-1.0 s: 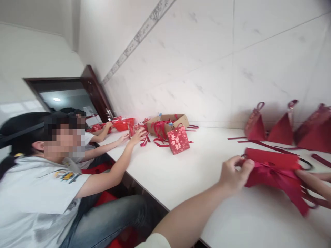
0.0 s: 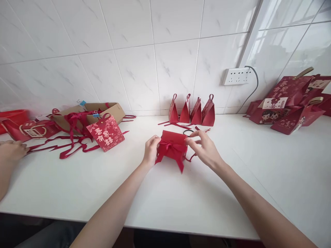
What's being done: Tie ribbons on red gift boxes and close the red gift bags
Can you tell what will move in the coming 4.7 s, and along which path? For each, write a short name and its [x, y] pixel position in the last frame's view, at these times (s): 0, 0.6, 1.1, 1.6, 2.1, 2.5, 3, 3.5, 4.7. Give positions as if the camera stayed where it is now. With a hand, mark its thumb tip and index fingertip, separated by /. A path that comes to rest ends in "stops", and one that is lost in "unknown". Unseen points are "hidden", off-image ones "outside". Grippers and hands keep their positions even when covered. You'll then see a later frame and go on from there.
red gift box with ribbon bow: [173, 147] [172, 148] [177, 143] [174, 145] [172, 147] [173, 148] [186, 137] [199, 130] [199, 130]
red floral gift bag with loop handle: [105, 133] [105, 133] [105, 133] [105, 133] [105, 133] [103, 135] [133, 132] [182, 157] [175, 143]
left hand: [161, 138]/[156, 145] [166, 142]/[163, 148] [144, 135]/[145, 137] [149, 138]/[144, 135] [151, 137]/[148, 136] [117, 131]/[102, 126] [126, 119]/[124, 123] [180, 140]/[176, 142] [173, 143]/[173, 140]
right hand: [184, 139]/[188, 138] [173, 157]/[180, 132] [180, 147]/[188, 129] unknown

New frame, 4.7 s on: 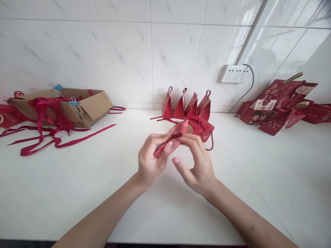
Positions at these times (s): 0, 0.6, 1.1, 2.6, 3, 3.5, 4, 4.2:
red floral gift bag with loop handle: [171, 141] [177, 149] [175, 167] [177, 168] stops
left hand: [168, 141]/[169, 137] [172, 148]/[175, 135] [176, 138]/[175, 145] [176, 149]/[178, 145] [174, 147]/[174, 144] [175, 146]/[175, 143] [175, 146]/[174, 146] [174, 145]/[174, 146]
right hand: [178, 152]/[180, 140] [196, 132]/[187, 127] [189, 141]/[182, 139] [186, 145]/[182, 142] [188, 144]/[182, 144] [189, 145]/[184, 146] stops

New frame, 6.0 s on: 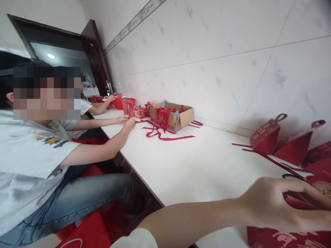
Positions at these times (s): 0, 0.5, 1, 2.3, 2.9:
red floral gift bag with loop handle: [290, 233] [312, 246] outside outside outside

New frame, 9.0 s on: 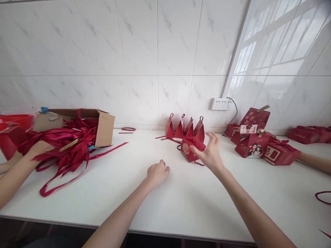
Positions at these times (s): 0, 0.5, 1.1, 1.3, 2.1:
red gift box with ribbon bow: [192, 149] [177, 152] [186, 149] [188, 149] [179, 156]
left hand: [166, 168]/[166, 168] [160, 151]/[159, 143] [173, 165]/[173, 150] [176, 170]/[176, 151] [159, 150]/[164, 145]

